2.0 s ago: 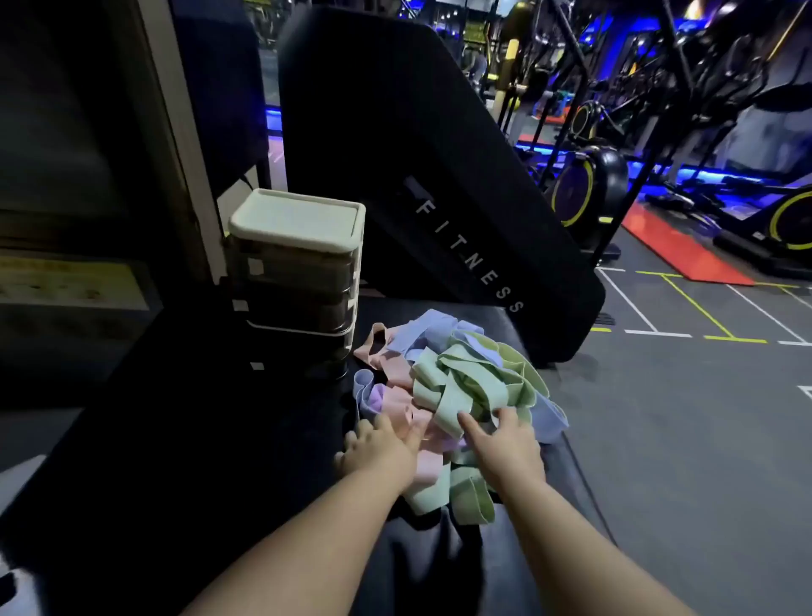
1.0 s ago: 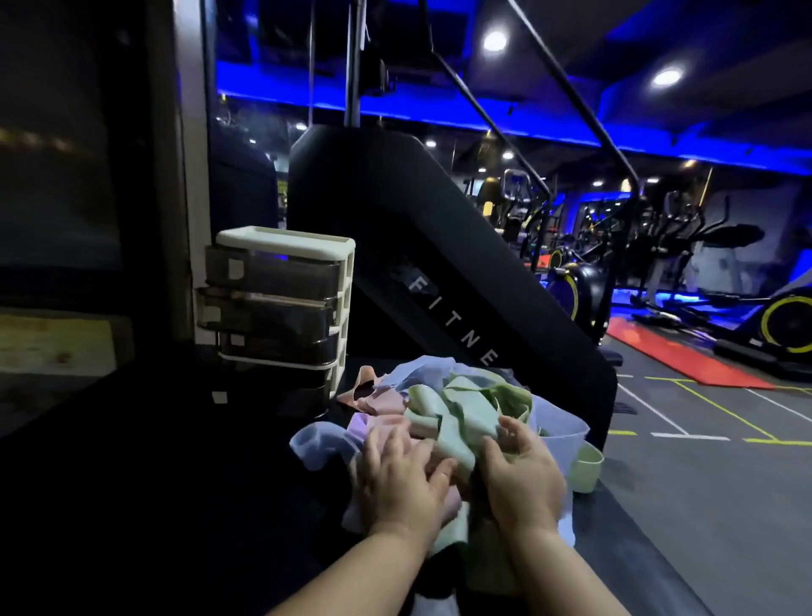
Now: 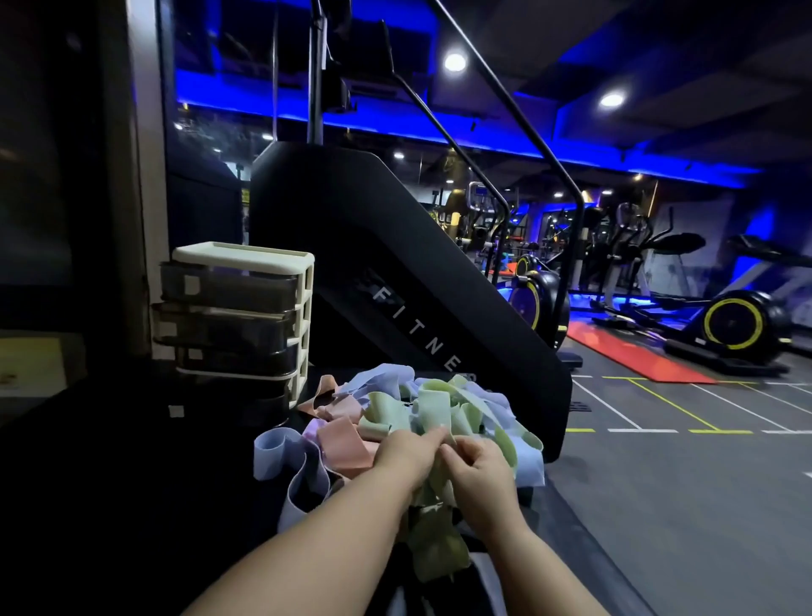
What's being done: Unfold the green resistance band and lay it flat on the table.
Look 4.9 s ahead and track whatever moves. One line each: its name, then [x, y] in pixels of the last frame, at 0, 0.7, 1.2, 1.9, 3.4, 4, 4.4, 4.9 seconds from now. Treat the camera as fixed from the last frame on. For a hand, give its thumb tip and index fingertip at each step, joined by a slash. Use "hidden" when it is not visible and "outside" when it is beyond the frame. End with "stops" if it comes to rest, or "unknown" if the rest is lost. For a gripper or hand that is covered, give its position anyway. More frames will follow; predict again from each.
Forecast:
green resistance band: [434, 438] [451, 478] [452, 470] [380, 543] outside outside outside [38, 613]
left hand: [445, 423]/[430, 449] [437, 440]/[418, 438] [389, 447]/[394, 430] [280, 560]/[291, 525] outside/[164, 603] outside outside outside
right hand: [440, 446]/[449, 469] [497, 472]/[497, 483] [520, 430]/[510, 446] [474, 448]/[462, 464] [357, 563]/[347, 549] [357, 551]/[342, 530] [275, 492]/[298, 470] [159, 466]/[170, 452]

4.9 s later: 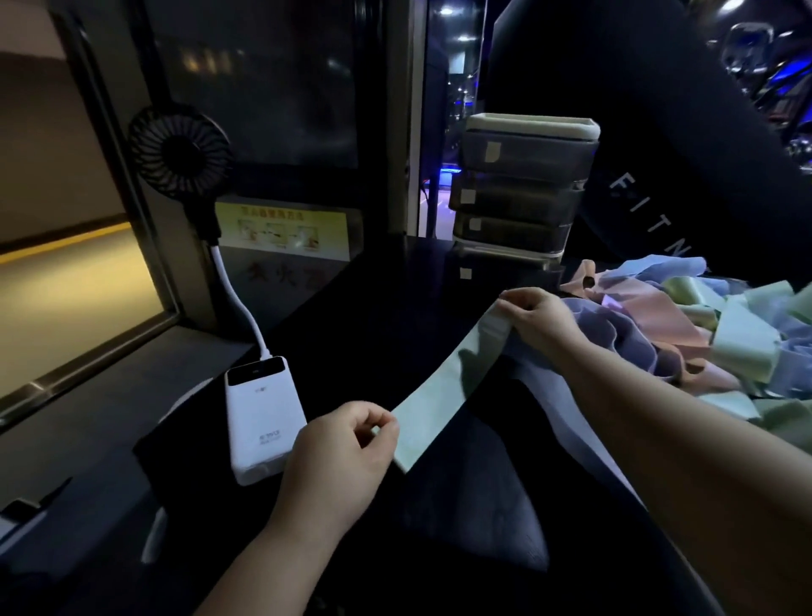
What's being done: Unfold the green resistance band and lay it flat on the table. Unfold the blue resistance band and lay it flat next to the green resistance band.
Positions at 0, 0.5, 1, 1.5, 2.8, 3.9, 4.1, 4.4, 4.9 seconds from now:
green resistance band: [452, 385] [414, 360] [397, 362] [397, 370] [433, 363] stops
blue resistance band: [615, 337] [615, 337] [615, 337] [615, 337] [626, 339] [639, 354] [622, 350] [611, 354] [595, 369]
left hand: [393, 421]/[397, 427] [391, 408]/[388, 403] [377, 399]/[375, 398] [382, 419]/[381, 407] [491, 386]/[491, 379] [593, 356]/[607, 355] [591, 332]/[601, 337] [578, 322]/[586, 331] [560, 335]/[561, 342]
right hand: [495, 306]/[496, 298] [443, 308]/[431, 301] [415, 322]/[416, 307] [417, 322]/[418, 315] [532, 336]/[538, 322] [656, 360]/[668, 336] [648, 374]/[681, 328] [671, 376]/[683, 355] [673, 363]/[671, 357]

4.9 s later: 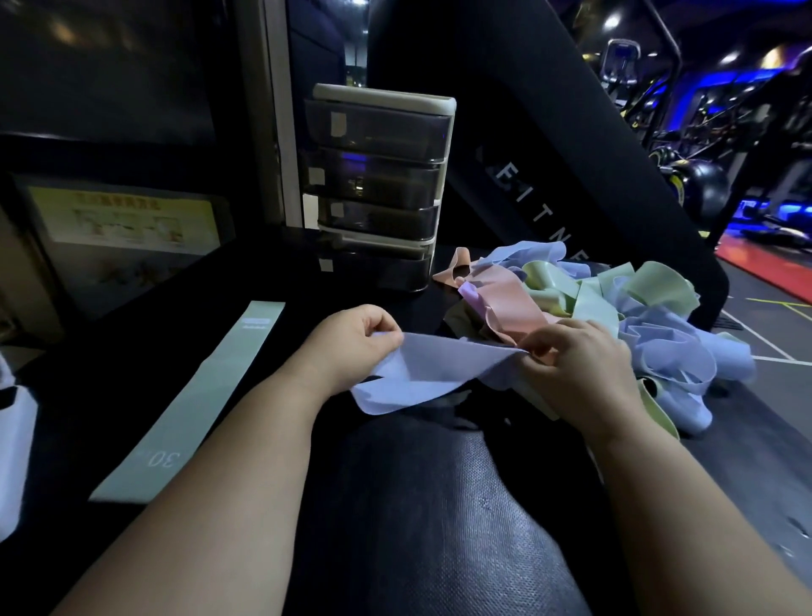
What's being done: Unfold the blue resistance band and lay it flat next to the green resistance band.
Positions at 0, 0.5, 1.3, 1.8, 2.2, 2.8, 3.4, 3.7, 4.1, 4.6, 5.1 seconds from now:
blue resistance band: [438, 366] [436, 353] [460, 279] [426, 291] [421, 291] [422, 314] [389, 369] [342, 413] [300, 431] [248, 434] [230, 404]
left hand: [399, 330]/[400, 338] [383, 330]/[348, 351] [371, 199]/[370, 234] [355, 124]/[344, 158] [303, 177]/[299, 204] [293, 242]/[288, 254] [276, 313]/[253, 322] [238, 376]/[218, 389] [205, 439]/[188, 451] [174, 492]/[173, 477] [197, 471]/[201, 471]
right hand: [514, 352]/[514, 346] [501, 342]/[497, 342] [540, 291]/[531, 301] [471, 388]/[473, 383] [491, 341]/[481, 347] [519, 322]/[483, 329] [503, 340]/[512, 357] [487, 350]/[503, 363] [480, 323]/[476, 308] [398, 283]/[432, 290] [357, 310]/[355, 302]

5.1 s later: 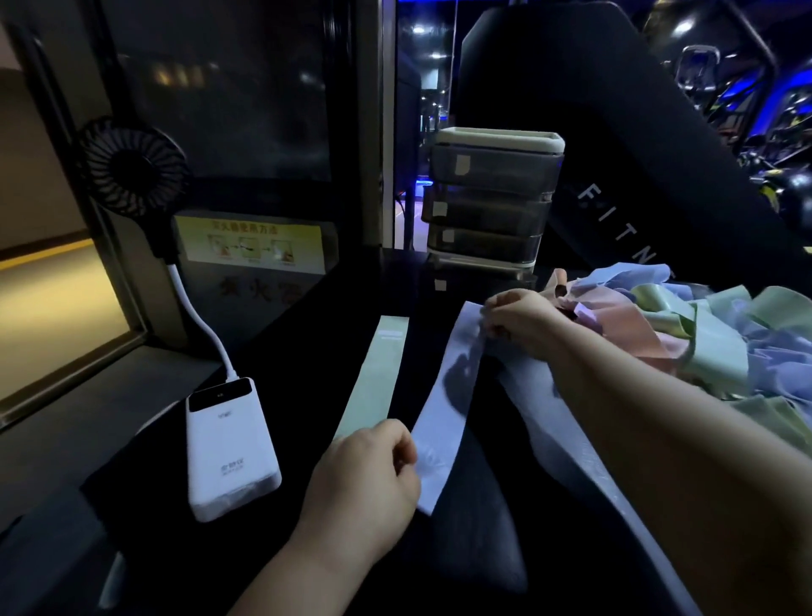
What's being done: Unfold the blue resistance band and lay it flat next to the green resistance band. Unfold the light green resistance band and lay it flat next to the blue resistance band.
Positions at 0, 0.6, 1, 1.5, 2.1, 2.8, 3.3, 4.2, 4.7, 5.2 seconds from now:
blue resistance band: [449, 399] [423, 394] [418, 394] [415, 399] [422, 399] [420, 398] [424, 390] stops
light green resistance band: hidden [665, 410] [665, 410] [665, 410] [665, 410] [665, 410] [665, 410] [678, 411] [685, 412] [687, 416]
left hand: [405, 450]/[409, 451] [411, 458]/[407, 455] [411, 455]/[403, 455] [405, 462]/[404, 456] [416, 466]/[410, 457] [411, 469]/[422, 443] [390, 455]/[419, 410] [570, 427]/[579, 417] [676, 414]/[658, 383] [663, 414]/[647, 416]
right hand: [487, 326]/[490, 320] [451, 319]/[442, 317] [446, 320]/[430, 322] [432, 327]/[427, 325] [428, 332]/[430, 321] [425, 330]/[424, 314] [424, 333]/[424, 316] [615, 380]/[601, 368] [712, 392]/[693, 381] [746, 377]/[742, 374]

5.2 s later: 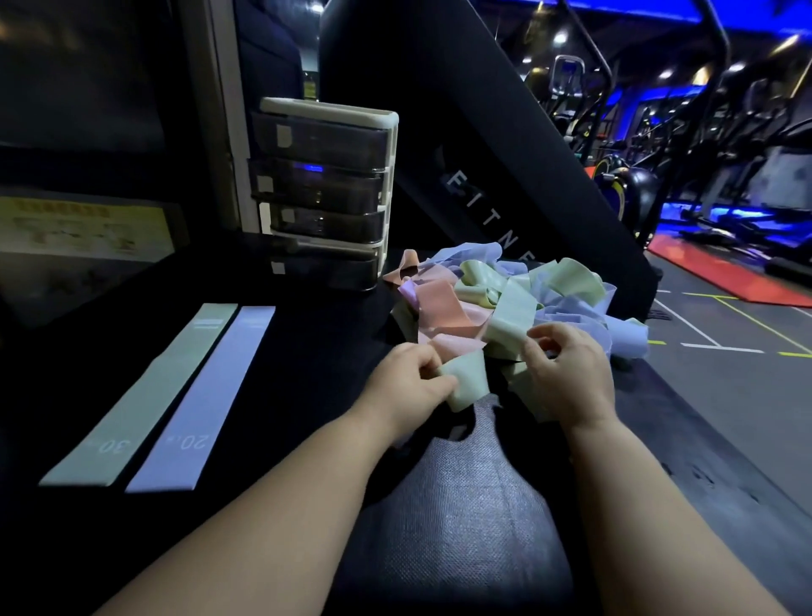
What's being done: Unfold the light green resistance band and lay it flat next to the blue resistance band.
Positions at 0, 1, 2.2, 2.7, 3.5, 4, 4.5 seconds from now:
light green resistance band: [467, 378] [360, 356] [357, 384] [352, 352] [354, 372] [365, 368] [372, 353]
left hand: [451, 379]/[438, 383] [338, 354]/[344, 335] [336, 379]/[329, 350] [292, 368]/[294, 358] [294, 334]/[275, 316] [316, 448]/[316, 369] [303, 387]/[295, 371]
right hand: [524, 339]/[524, 336] [406, 315]/[378, 313] [399, 360]/[400, 355] [402, 312]/[404, 320] [445, 285]/[436, 294] [458, 286]/[444, 301] [474, 288]/[460, 296]

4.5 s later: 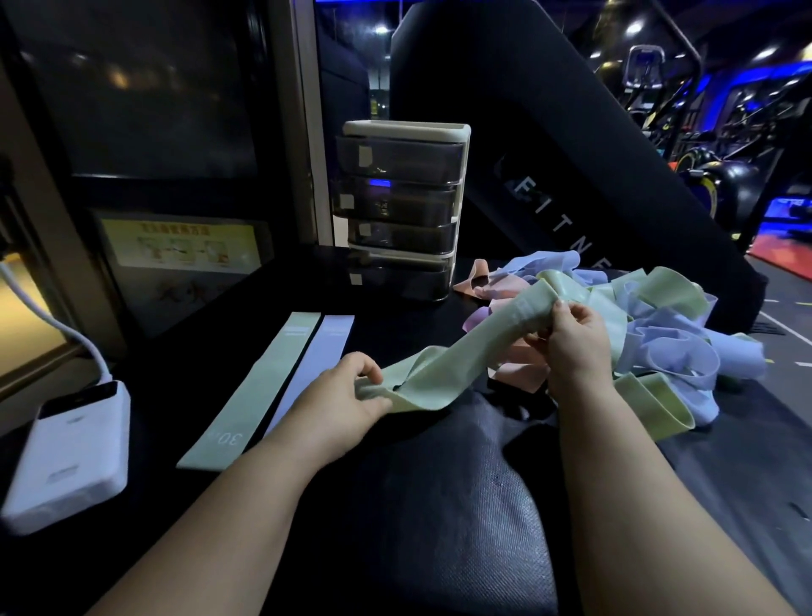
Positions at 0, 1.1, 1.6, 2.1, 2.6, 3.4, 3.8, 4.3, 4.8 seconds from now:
light green resistance band: [454, 363] [459, 355] [451, 335] [446, 354] [417, 356] [339, 394] [290, 379] [261, 380] [265, 386]
left hand: [390, 394]/[382, 378] [371, 349]/[365, 361] [363, 365]/[350, 373] [348, 363]/[337, 356] [307, 396]/[301, 379] [232, 437]/[215, 446] [209, 447]/[177, 456] [209, 458]/[185, 458] [229, 476]/[194, 448]
right hand: [557, 300]/[541, 307] [559, 300]/[547, 308] [571, 300]/[559, 305] [567, 300]/[562, 303] [542, 301]/[539, 309] [434, 309]/[427, 305] [363, 301]/[360, 282] [304, 304]/[304, 304] [306, 315]/[302, 317]

